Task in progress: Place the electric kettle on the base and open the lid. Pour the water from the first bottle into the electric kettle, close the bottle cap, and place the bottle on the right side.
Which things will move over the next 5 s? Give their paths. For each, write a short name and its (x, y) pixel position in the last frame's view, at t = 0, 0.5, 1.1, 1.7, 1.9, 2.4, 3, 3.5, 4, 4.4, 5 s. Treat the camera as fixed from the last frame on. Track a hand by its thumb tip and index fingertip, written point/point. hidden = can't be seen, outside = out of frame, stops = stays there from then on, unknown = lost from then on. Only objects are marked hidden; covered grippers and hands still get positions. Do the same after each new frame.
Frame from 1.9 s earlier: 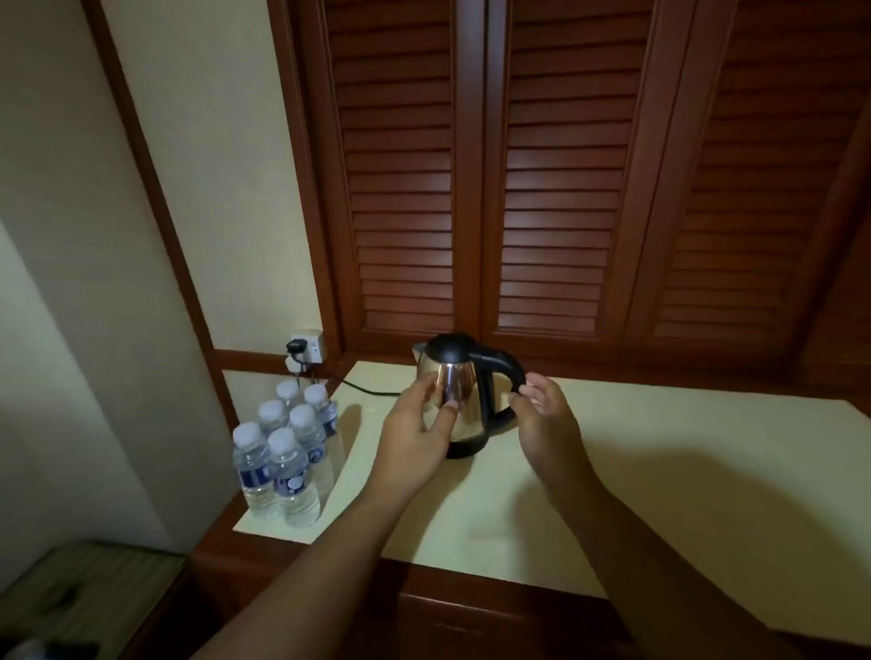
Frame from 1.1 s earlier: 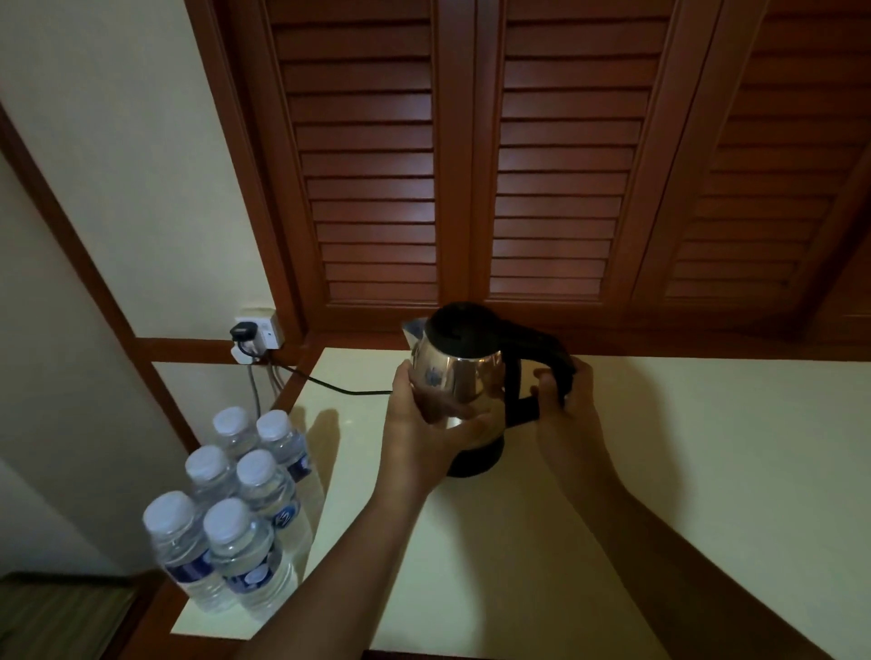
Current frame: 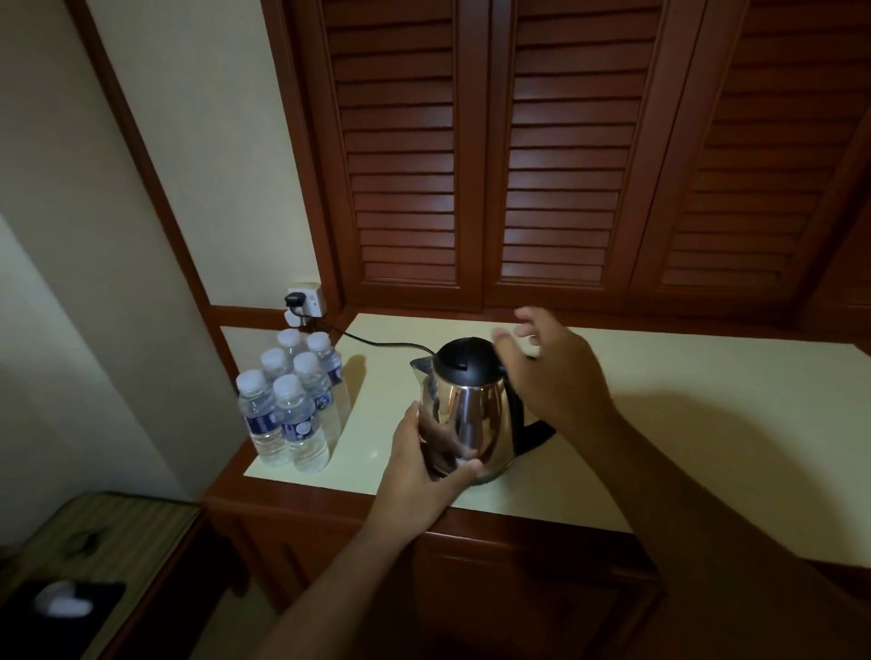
clear water bottle with blue label: (301, 426) (301, 426) (301, 426) (301, 426) (301, 426) (301, 429) (371, 440) (455, 468) (462, 470) (432, 478) (403, 386)
white bottle cap: (287, 386) (287, 386) (287, 386) (287, 386) (287, 386) (292, 390) (371, 388) (457, 409) (560, 435) (538, 477) hidden
left hand: (484, 462)/(443, 414) (466, 465)/(442, 421) (467, 465)/(437, 410) (422, 451)/(412, 407) (345, 472)/(341, 428) (233, 465)/(225, 435) (381, 460)/(350, 409) (447, 490)/(454, 425) (467, 488)/(465, 437) (440, 500)/(432, 449) (418, 410)/(407, 354)
right hand: (498, 330)/(515, 307) (465, 327)/(485, 323) (584, 376)/(574, 360) (479, 461)/(485, 424) (384, 447)/(371, 432) (267, 400)/(283, 376) (323, 385)/(370, 383) (439, 418)/(432, 405) (558, 445)/(555, 428) (542, 479)/(545, 497) (520, 476)/(569, 438)

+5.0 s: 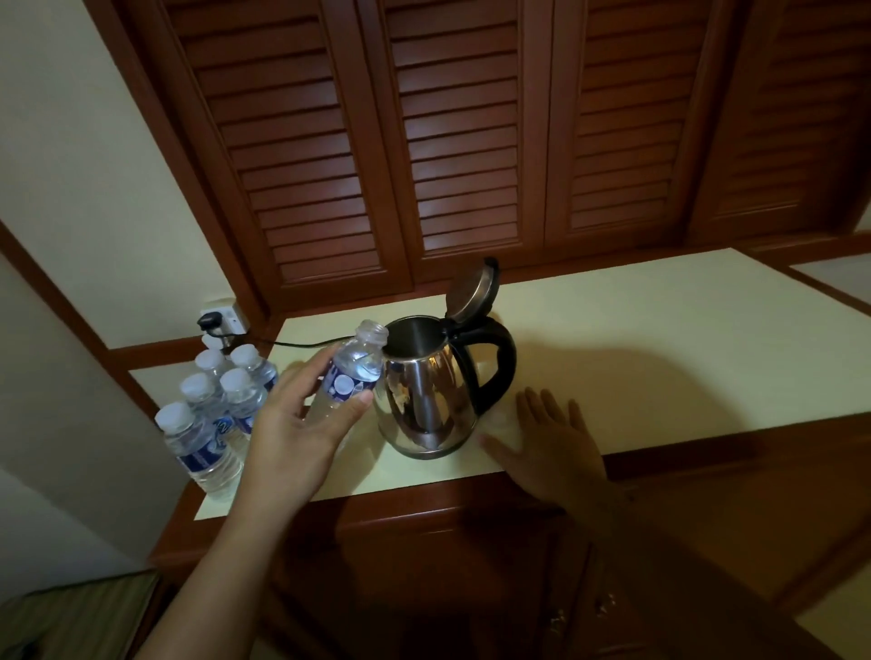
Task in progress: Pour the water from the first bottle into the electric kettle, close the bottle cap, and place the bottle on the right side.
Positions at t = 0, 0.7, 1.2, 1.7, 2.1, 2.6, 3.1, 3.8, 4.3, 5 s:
clear water bottle with blue label: (347, 377) (342, 339) (337, 325) (347, 312) (356, 299) (351, 331) (393, 448) (452, 478) (581, 409) (773, 225)
white bottle cap: hidden hidden hidden hidden hidden hidden (468, 422) (501, 423) (639, 325) (824, 165)
left hand: (368, 395)/(343, 341) (345, 351)/(350, 296) (330, 356)/(358, 299) (330, 346)/(374, 295) (337, 338)/(384, 292) (364, 339)/(371, 275) (420, 456)/(412, 398) (460, 446)/(489, 468) (575, 380)/(637, 424) (742, 277)/(739, 238)
right hand: (485, 434)/(521, 386) (489, 436)/(505, 391) (497, 431)/(496, 404) (501, 429)/(495, 414) (501, 428)/(498, 410) (503, 425)/(505, 416) (474, 433)/(474, 400) (525, 421)/(492, 388) (600, 345)/(624, 359) (777, 207)/(762, 196)

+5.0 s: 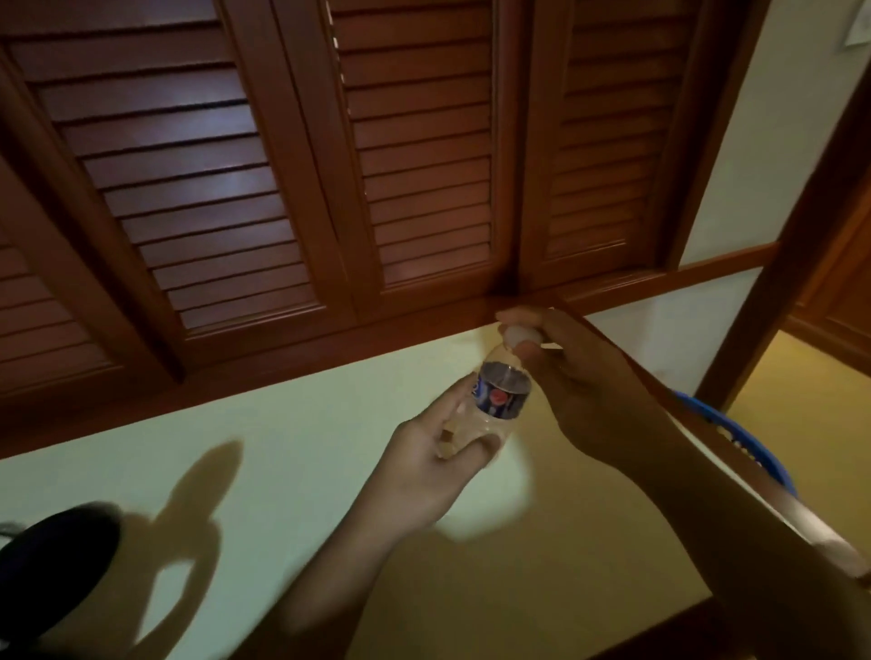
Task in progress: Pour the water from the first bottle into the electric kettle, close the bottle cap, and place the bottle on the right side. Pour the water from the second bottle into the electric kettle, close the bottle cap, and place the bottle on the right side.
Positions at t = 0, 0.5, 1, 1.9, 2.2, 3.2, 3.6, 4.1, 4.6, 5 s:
clear water bottle with blue label: (493, 397) (538, 317) (549, 289) (541, 290) stops
white bottle cap: (521, 336) (545, 273) (554, 254) (538, 262) stops
left hand: (493, 436)/(490, 372) (560, 337)/(534, 316) (568, 308)/(542, 297) (313, 533)/(305, 490) outside outside outside outside outside outside
right hand: (518, 342)/(501, 323) (577, 340)/(561, 346) (576, 360)/(573, 340) (358, 516)/(337, 480) outside outside unknown

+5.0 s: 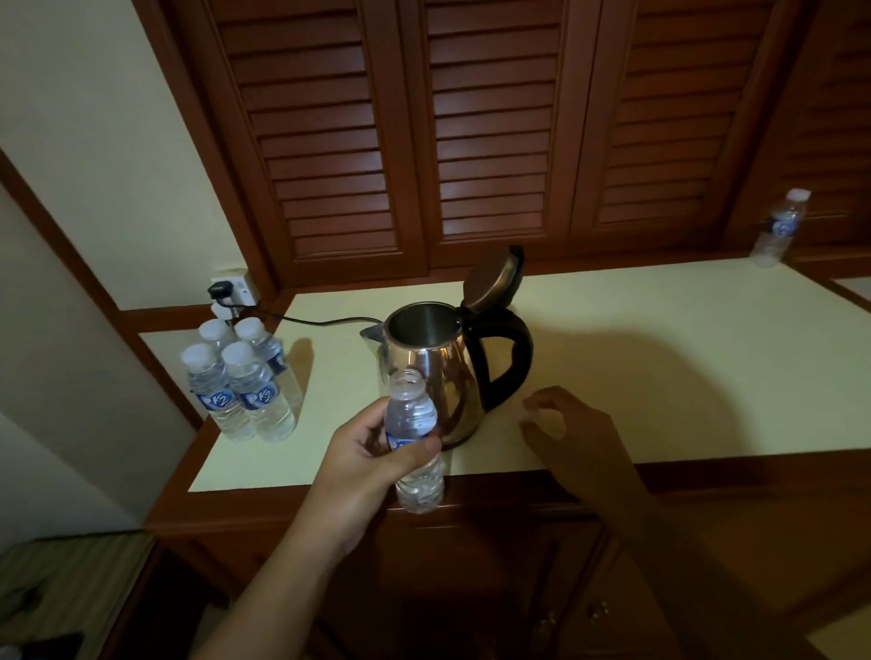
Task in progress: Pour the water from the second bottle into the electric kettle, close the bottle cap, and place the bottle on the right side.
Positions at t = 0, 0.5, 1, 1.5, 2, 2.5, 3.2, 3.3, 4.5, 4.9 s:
clear water bottle with blue label: (414, 441) (372, 397) (353, 313) (364, 306) (363, 289) (375, 279) (361, 280) (356, 285) (393, 504) (385, 555)
white bottle cap: (533, 415) hidden hidden hidden hidden hidden hidden hidden (444, 443) (423, 491)
left hand: (435, 444)/(434, 405) (400, 402)/(388, 364) (384, 331)/(360, 282) (370, 327)/(372, 288) (357, 323)/(382, 284) (366, 311)/(403, 270) (352, 308)/(390, 276) (346, 311)/(383, 282) (418, 512)/(429, 491) (383, 550)/(376, 575)
right hand: (524, 422)/(525, 410) (497, 429)/(522, 399) (494, 428)/(522, 385) (505, 425)/(514, 393) (509, 427)/(510, 413) (509, 426)/(507, 416) (510, 426)/(513, 417) (510, 427)/(513, 419) (460, 458)/(441, 408) (452, 506)/(421, 452)

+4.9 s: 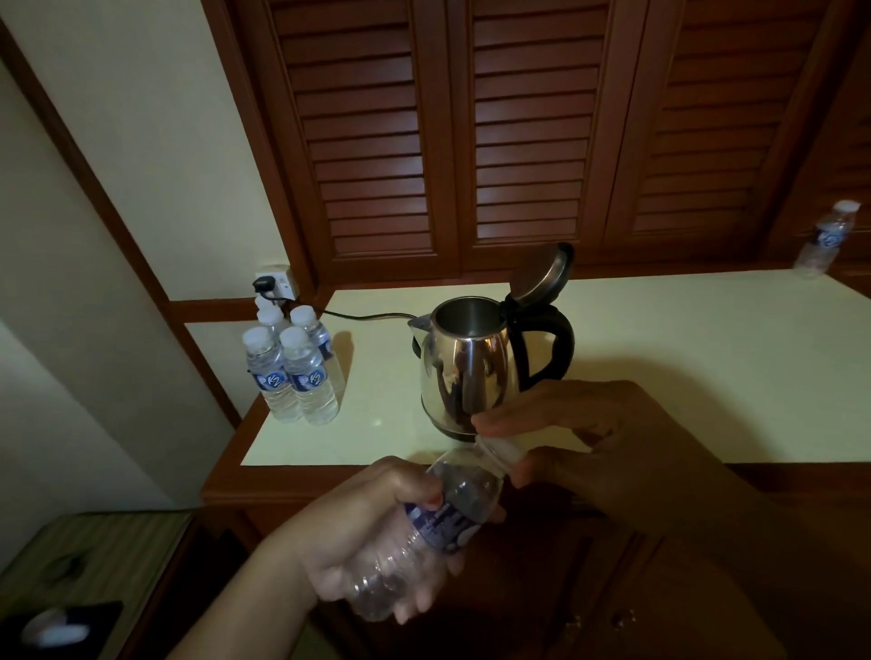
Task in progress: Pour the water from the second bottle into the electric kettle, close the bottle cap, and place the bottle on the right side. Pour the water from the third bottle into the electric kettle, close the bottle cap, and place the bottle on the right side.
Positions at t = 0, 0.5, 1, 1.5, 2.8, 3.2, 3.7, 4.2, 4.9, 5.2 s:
clear water bottle with blue label: (438, 524) (454, 517) (553, 408) (782, 316) (815, 248) (804, 241) stops
white bottle cap: (499, 446) (514, 438) (725, 333) (849, 271) (830, 211) (819, 210) stops
left hand: (430, 525)/(425, 545) (501, 468)/(537, 537) (584, 424)/(557, 391) (775, 349)/(760, 310) (825, 277)/(808, 263) (813, 266)/(788, 257) (812, 280)/(788, 254) (625, 363)/(616, 325) (296, 404)/(283, 363) (257, 413)/(251, 377)
right hand: (512, 474)/(484, 422) (491, 405)/(517, 434) (581, 345)/(589, 390) (825, 283)/(817, 265) (852, 286)/(838, 284) (841, 301)/(836, 297) (841, 293)/(835, 271) (664, 349)/(646, 321) (324, 348)/(302, 331) (280, 349)/(288, 330)

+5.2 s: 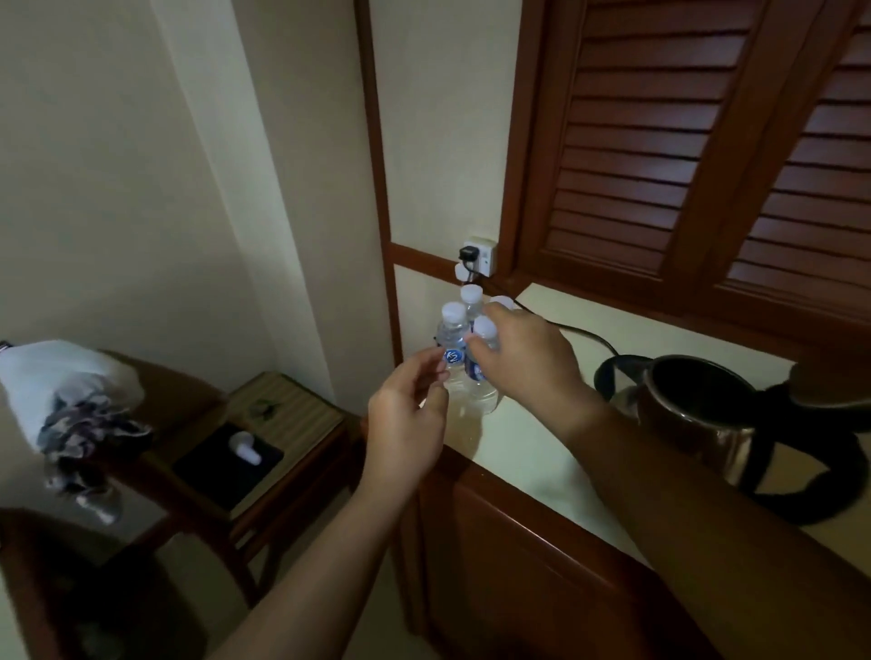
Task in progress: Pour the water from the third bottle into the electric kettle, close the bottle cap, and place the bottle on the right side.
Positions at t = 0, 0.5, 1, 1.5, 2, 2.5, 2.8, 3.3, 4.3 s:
clear water bottle with blue label: (482, 365) (547, 441) (704, 573) (722, 626) (630, 525) (569, 455) (589, 387) (616, 340) (664, 327)
white bottle cap: (485, 327) (569, 385) (837, 528) (850, 583) (795, 541) hidden hidden hidden hidden
left hand: (432, 386)/(439, 351) (582, 476)/(554, 411) outside/(758, 615) outside (651, 590)/(667, 533) (599, 507)/(601, 461) (611, 429)/(603, 371) (606, 360)/(630, 301) (637, 339)/(684, 309)
right hand: (473, 335)/(485, 318) (526, 384)/(572, 378) (812, 555)/(800, 522) outside/(820, 572) (792, 553)/(795, 509) (759, 584)/(745, 580) (728, 561)/(790, 540) (727, 558)/(785, 521) (740, 567)/(750, 546)

